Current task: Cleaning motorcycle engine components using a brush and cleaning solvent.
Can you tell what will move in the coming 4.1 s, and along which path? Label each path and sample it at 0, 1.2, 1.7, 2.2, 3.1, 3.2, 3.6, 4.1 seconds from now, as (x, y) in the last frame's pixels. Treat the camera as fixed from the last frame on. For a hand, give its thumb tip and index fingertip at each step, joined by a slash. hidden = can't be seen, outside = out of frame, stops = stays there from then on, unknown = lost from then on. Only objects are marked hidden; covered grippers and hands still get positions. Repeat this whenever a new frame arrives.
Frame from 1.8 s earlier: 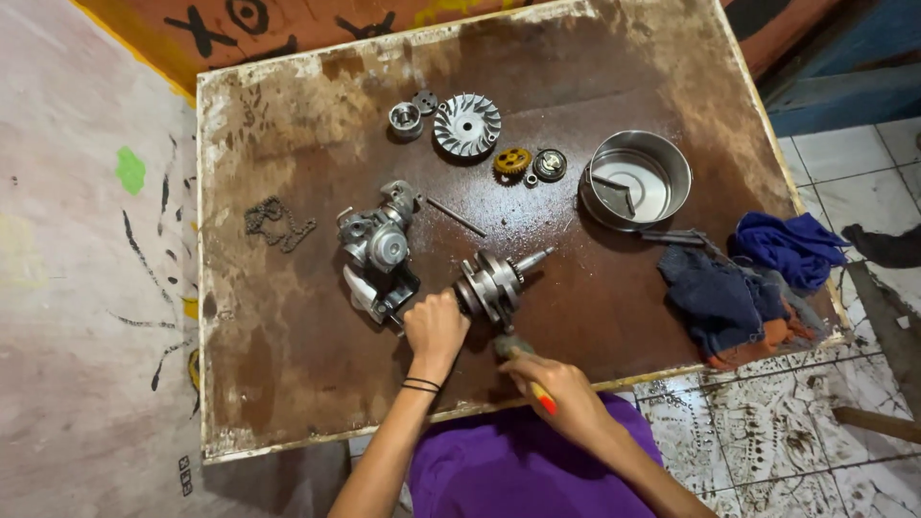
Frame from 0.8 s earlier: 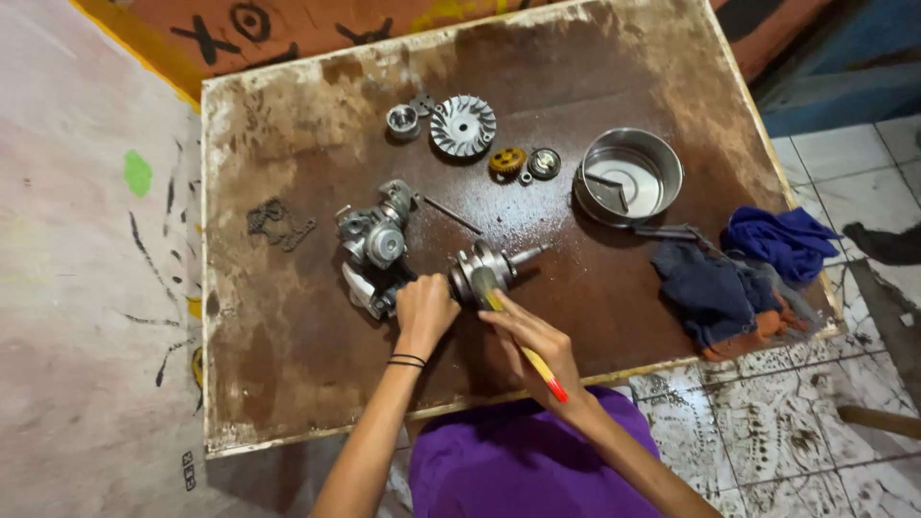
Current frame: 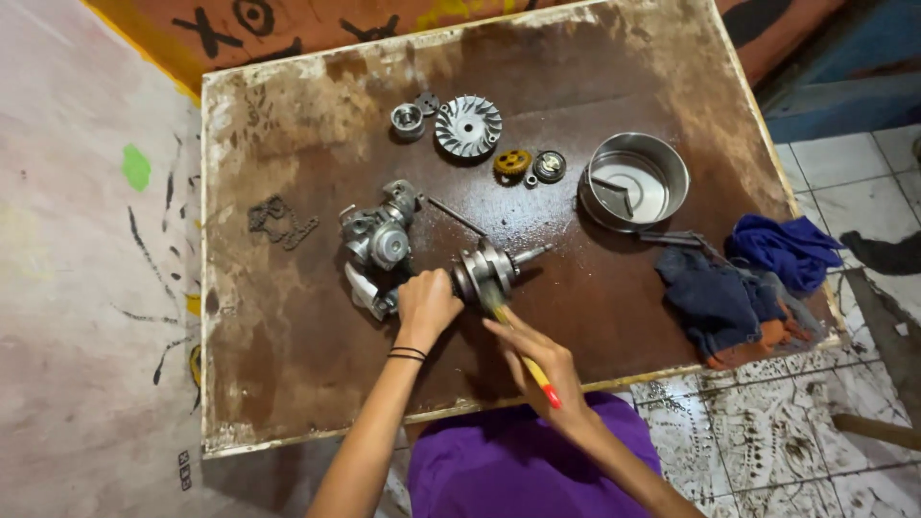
yellow paintbrush with red tip: (518, 341) (528, 357) (525, 344) (526, 349) (525, 346) (523, 341) (522, 337) (528, 334)
right hand: (508, 346)/(490, 316) (518, 359)/(503, 335) (516, 350)/(500, 323) (516, 354)/(500, 331) (519, 354)/(504, 336) (513, 350)/(496, 325) (517, 348)/(494, 317) (515, 335)/(497, 309)

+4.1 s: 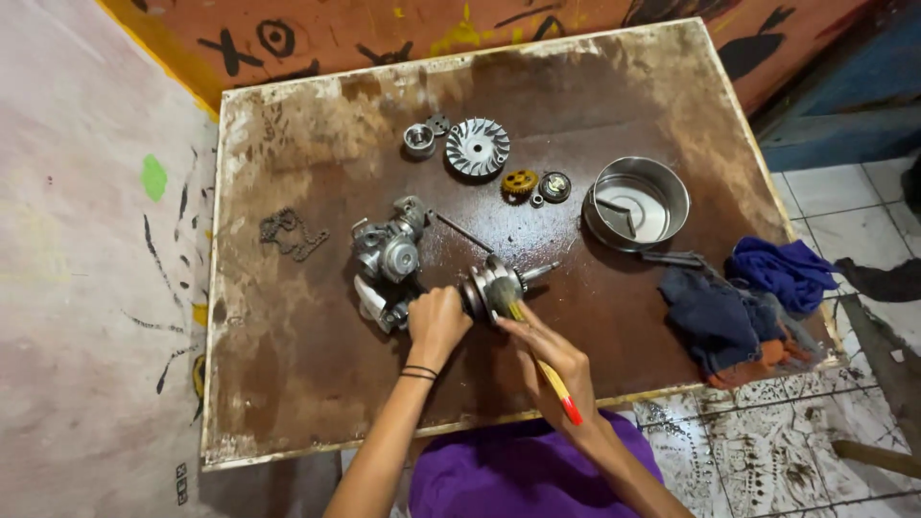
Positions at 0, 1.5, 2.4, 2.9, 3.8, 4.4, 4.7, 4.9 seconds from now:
steel crankshaft with connecting rod: (494, 291) (499, 302) (495, 306) (498, 312) (502, 306) stops
yellow paintbrush with red tip: (534, 347) (580, 355) (579, 355) (689, 235) (634, 295) (583, 348) stops
left hand: (453, 314)/(450, 311) (499, 331)/(466, 324) (501, 344)/(464, 323) (510, 347)/(471, 341) (484, 326)/(494, 352) (504, 344)/(490, 355) (498, 348)/(481, 352) (503, 346)/(481, 353)
right hand: (521, 348)/(504, 322) (573, 343)/(562, 333) (570, 340)/(559, 331) (673, 215)/(662, 209) (614, 284)/(601, 271) (570, 332)/(557, 325) stops

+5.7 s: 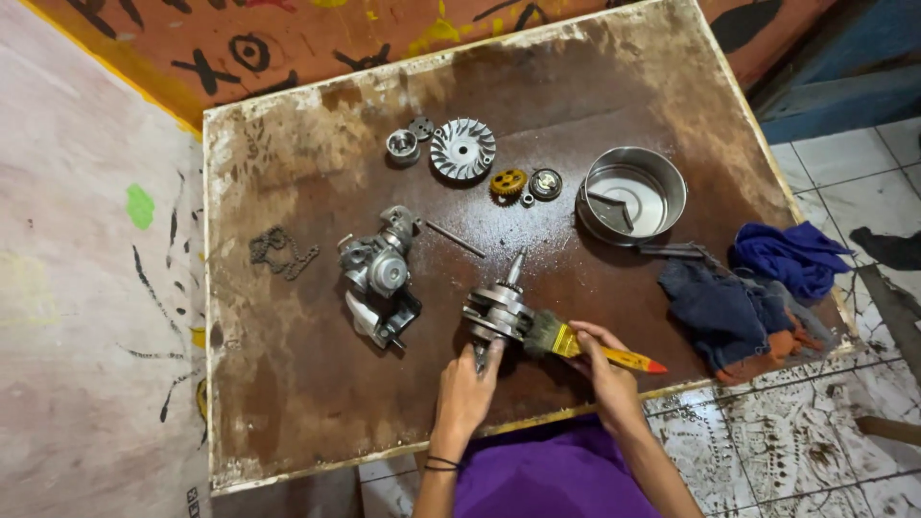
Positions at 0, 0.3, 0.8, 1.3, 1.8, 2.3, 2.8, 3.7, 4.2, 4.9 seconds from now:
steel crankshaft with connecting rod: (497, 314) (496, 314) (497, 313) (496, 314) (497, 313) (510, 319) (528, 327) (512, 330) (485, 337) (487, 339)
yellow paintbrush with red tip: (591, 350) (589, 352) (586, 353) (588, 348) (592, 352) (610, 352) (616, 367) (623, 349) (583, 349) (584, 346)
left hand: (494, 341)/(481, 358) (483, 338)/(479, 362) (494, 339)/(476, 354) (504, 344)/(477, 363) (505, 344)/(480, 364) (531, 351)/(488, 356) (523, 361)/(517, 359) (523, 359)/(514, 385) (482, 358)/(496, 391) (489, 358)/(502, 395)
right hand: (583, 333)/(570, 326) (580, 334)/(567, 327) (574, 341)/(562, 332) (581, 341)/(569, 334) (579, 341)/(566, 333) (594, 338)/(580, 330) (599, 349)/(584, 336) (613, 337)/(595, 331) (570, 340)/(555, 335) (569, 338)/(556, 334)

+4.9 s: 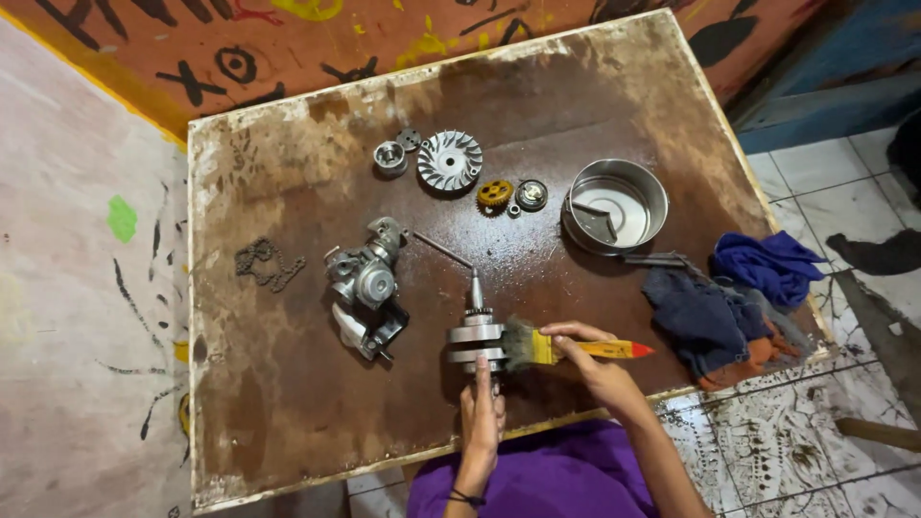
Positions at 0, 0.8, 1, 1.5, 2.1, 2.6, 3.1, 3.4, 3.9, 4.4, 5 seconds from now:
yellow paintbrush with red tip: (574, 348) (569, 357) (575, 358) (571, 356) (571, 359) (566, 349) (571, 346) (571, 350) (642, 212) (596, 320) (576, 341)
right hand: (559, 340)/(547, 337) (553, 355)/(538, 351) (562, 347)/(549, 342) (562, 345)/(549, 340) (557, 346)/(543, 341) (553, 339)/(538, 337) (552, 340)/(539, 335) (555, 341)/(542, 338) (632, 199)/(621, 185) (574, 320)/(558, 313) (570, 334)/(557, 328)

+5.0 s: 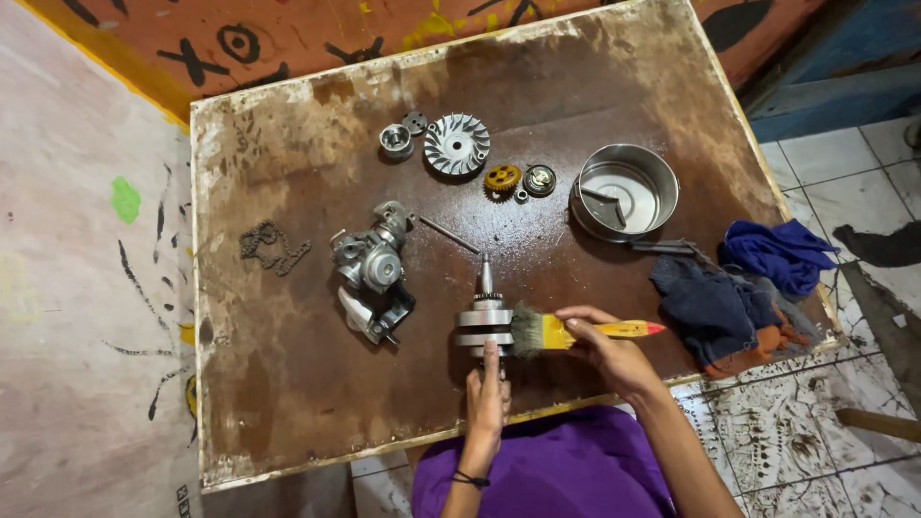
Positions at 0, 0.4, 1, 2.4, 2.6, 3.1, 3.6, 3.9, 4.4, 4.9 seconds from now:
yellow paintbrush with red tip: (583, 331) (591, 322) (583, 330) (576, 328) (579, 329) (554, 342) (579, 332) (571, 336) (575, 334) (672, 205)
right hand: (577, 323)/(564, 317) (573, 312)/(558, 306) (567, 324)/(553, 320) (562, 321)/(547, 318) (563, 321)/(549, 319) (553, 333)/(540, 321) (558, 333)/(542, 326) (553, 334)/(538, 327) (563, 334)/(550, 322) (662, 197)/(650, 188)

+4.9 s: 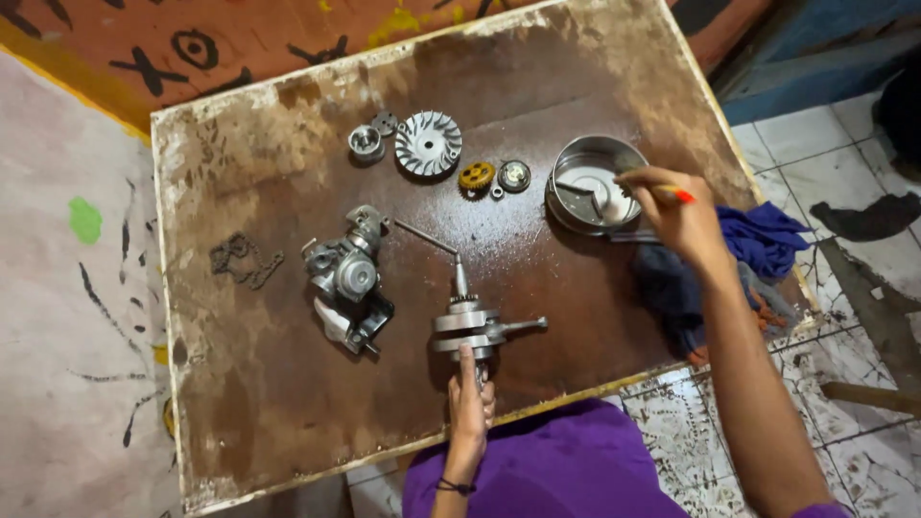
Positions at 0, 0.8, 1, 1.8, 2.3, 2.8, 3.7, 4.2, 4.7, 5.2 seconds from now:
yellow paintbrush with red tip: (646, 194) (555, 338) (571, 341) (575, 354) (570, 347) (552, 317) (548, 321) (555, 323) (555, 334) (541, 344)
right hand: (635, 187)/(623, 178) (537, 334)/(521, 326) (552, 337)/(538, 326) (554, 343)/(541, 331) (553, 340)/(540, 333) (533, 314)/(524, 302) (524, 314)/(525, 307) (529, 329)/(543, 319) (540, 324)/(532, 322) (522, 327)/(512, 323)

